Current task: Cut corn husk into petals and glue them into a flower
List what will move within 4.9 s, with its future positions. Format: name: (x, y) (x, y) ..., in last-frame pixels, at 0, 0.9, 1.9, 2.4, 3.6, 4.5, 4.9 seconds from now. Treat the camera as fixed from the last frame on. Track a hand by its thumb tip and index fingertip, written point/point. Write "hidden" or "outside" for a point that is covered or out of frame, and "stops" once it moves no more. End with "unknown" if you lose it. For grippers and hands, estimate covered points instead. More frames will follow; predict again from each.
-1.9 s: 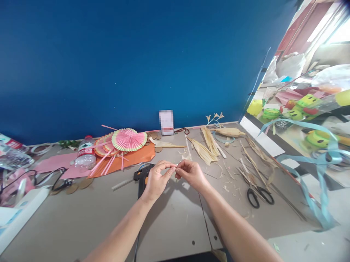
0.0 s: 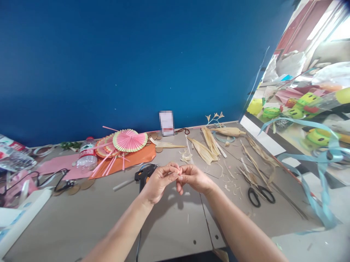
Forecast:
thin husk-tipped flower stem: (180, 172) (179, 173) (173, 173) (175, 180) (177, 184) (176, 180) (166, 171)
left hand: (179, 173)/(181, 179) (179, 171)/(182, 173) (172, 172)/(173, 170) (175, 179)/(178, 177) (177, 185)/(179, 187) (176, 175)/(177, 180) (165, 164)/(166, 171)
right hand: (179, 177)/(178, 180) (180, 178)/(180, 180) (175, 176)/(174, 178) (178, 183)/(179, 187) (180, 187)/(180, 190) (183, 190)/(182, 192) (187, 204)/(181, 206)

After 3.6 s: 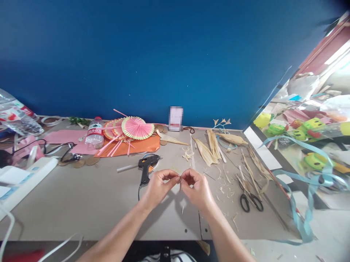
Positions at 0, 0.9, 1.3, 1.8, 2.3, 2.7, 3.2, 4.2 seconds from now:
thin husk-tipped flower stem: (180, 178) (180, 174) (172, 163) (180, 169) (182, 169) (184, 171) (185, 172) (182, 174)
left hand: (181, 178)/(182, 180) (181, 169)/(182, 173) (173, 158)/(171, 163) (180, 168)/(180, 170) (183, 171)/(182, 168) (184, 171)/(185, 172) (186, 174)/(188, 174) (183, 169)/(184, 172)
right hand: (182, 181)/(182, 183) (184, 183)/(184, 185) (186, 197)/(179, 197) (180, 173)/(180, 168) (183, 172)/(181, 173) (183, 173)/(182, 175) (181, 173)/(182, 178) (181, 176)/(182, 180)

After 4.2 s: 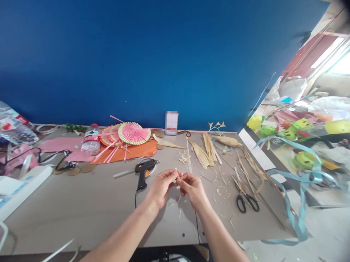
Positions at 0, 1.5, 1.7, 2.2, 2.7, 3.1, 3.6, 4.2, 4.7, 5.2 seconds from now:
black hot glue gun: (144, 169) (144, 169) (144, 169) (144, 169) (144, 169) (144, 169) (144, 169) (144, 168) (149, 164) (196, 174)
thin husk-tipped flower stem: (178, 177) (173, 168) (177, 171) (177, 174) (178, 173) (178, 174) (178, 176) (125, 167) (129, 172) (154, 172)
pale corn husk petal: hidden (180, 158) (180, 158) (178, 167) (178, 167) (178, 167) (178, 171) (119, 159) (124, 162) (151, 164)
left hand: (179, 172)/(180, 175) (174, 169)/(172, 157) (177, 173)/(177, 161) (178, 176)/(180, 174) (179, 175)/(179, 174) (179, 174)/(178, 176) (179, 177)/(179, 179) (125, 165)/(124, 163) (129, 169)/(130, 168) (155, 170)/(155, 171)
right hand: (177, 179)/(178, 183) (186, 158)/(182, 159) (185, 163)/(181, 166) (178, 167)/(177, 166) (177, 167)/(174, 164) (177, 162)/(174, 160) (176, 165)/(181, 170) (139, 184)/(151, 172) (154, 173)/(157, 166) (192, 180)/(186, 179)

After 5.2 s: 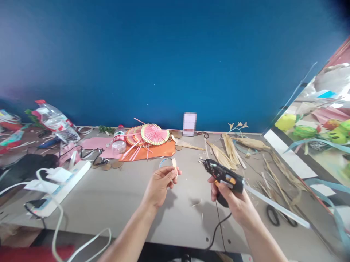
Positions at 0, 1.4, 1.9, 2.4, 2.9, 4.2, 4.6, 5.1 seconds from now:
black hot glue gun: (224, 177) (202, 191) (202, 193) (200, 190) (200, 192) (168, 172) stops
thin husk-tipped flower stem: (177, 172) (180, 175) (180, 176) (178, 175) (177, 176) (181, 172) (192, 176) (194, 176)
pale corn husk petal: (174, 164) (177, 168) (177, 169) (175, 169) (173, 169) (179, 165) (191, 167) (194, 167)
left hand: (178, 170)/(178, 171) (182, 176)/(182, 178) (181, 176)/(181, 180) (179, 176)/(179, 178) (176, 176)/(178, 177) (182, 171)/(183, 171) (195, 175)/(195, 176) (196, 175)/(197, 177)
right hand: (218, 183)/(210, 182) (195, 200)/(205, 205) (194, 203)/(206, 209) (193, 201)/(205, 207) (192, 202)/(202, 206) (189, 167)/(187, 166) (193, 177)/(192, 173) (196, 177)/(195, 177)

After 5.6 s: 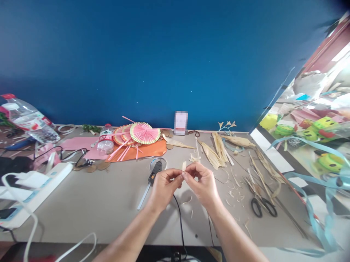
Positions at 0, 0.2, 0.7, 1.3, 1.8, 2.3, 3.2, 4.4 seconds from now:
thin husk-tipped flower stem: (183, 175) (185, 177) (179, 181) (175, 175) hidden hidden hidden hidden
pale corn husk petal: (184, 167) (185, 168) (181, 173) (175, 168) (185, 167) (185, 168) (183, 169) (187, 175)
pale corn husk petal: hidden hidden hidden (196, 157) (189, 175) (186, 176) (182, 180) (187, 188)
left hand: (187, 176)/(187, 175) (185, 180)/(188, 180) (181, 180)/(182, 183) (177, 175)/(179, 177) (187, 172)/(189, 175) (189, 174)/(190, 178) (186, 176)/(187, 178) (185, 182)/(190, 181)
right hand: (185, 174)/(185, 175) (186, 175)/(187, 177) (191, 175)/(191, 167) (201, 154)/(201, 155) (194, 174)/(190, 175) (191, 175)/(185, 174) (189, 180)/(188, 174) (185, 184)/(189, 184)

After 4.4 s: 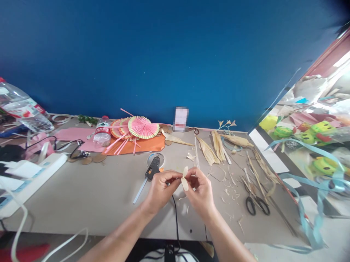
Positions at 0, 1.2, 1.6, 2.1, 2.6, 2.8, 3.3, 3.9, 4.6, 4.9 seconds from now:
pale corn husk petal: (185, 172) (188, 173) (187, 174) (188, 184) (185, 188) (183, 186) (183, 187) (179, 169) (177, 176) (175, 174)
pale corn husk petal: (185, 184) (186, 185) (187, 186) (195, 194) (193, 197) (192, 195) (192, 195) (174, 177) (175, 191) (171, 188)
left hand: (183, 179)/(187, 178) (184, 183)/(186, 182) (184, 181)/(187, 180) (184, 190)/(187, 200) (184, 194)/(188, 201) (183, 197)/(187, 204) (182, 197)/(184, 204) (177, 176)/(175, 179) (180, 188)/(174, 188) (177, 185)/(172, 186)
right hand: (183, 181)/(186, 181) (182, 182)/(188, 182) (182, 183)/(187, 183) (191, 195)/(188, 190) (190, 201)/(187, 191) (191, 201)/(187, 192) (189, 203)/(184, 193) (179, 177)/(178, 178) (179, 184)/(180, 187) (180, 187)/(178, 184)

